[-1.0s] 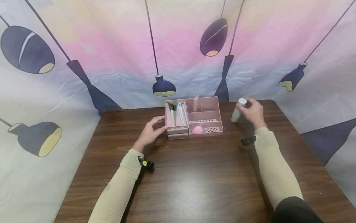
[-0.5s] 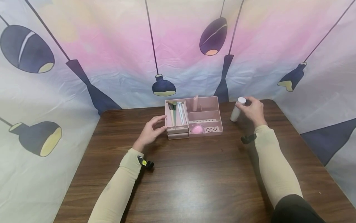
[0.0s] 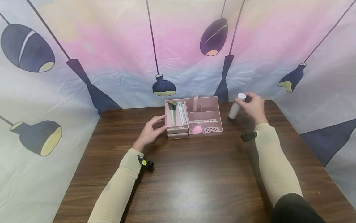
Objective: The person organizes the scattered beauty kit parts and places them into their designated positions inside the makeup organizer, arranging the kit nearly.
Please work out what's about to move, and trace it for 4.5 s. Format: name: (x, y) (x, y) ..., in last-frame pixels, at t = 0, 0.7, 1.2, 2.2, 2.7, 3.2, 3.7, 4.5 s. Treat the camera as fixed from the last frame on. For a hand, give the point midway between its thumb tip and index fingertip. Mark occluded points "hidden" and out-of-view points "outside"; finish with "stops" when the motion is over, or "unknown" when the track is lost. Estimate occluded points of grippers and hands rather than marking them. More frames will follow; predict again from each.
white cylindrical bottle: (236, 107) (231, 100) (224, 98) (216, 98) (215, 99) (213, 98) (212, 103) (210, 103)
right hand: (236, 97) (229, 89) (221, 88) (213, 90) (212, 90) (210, 89) (208, 93) (210, 93)

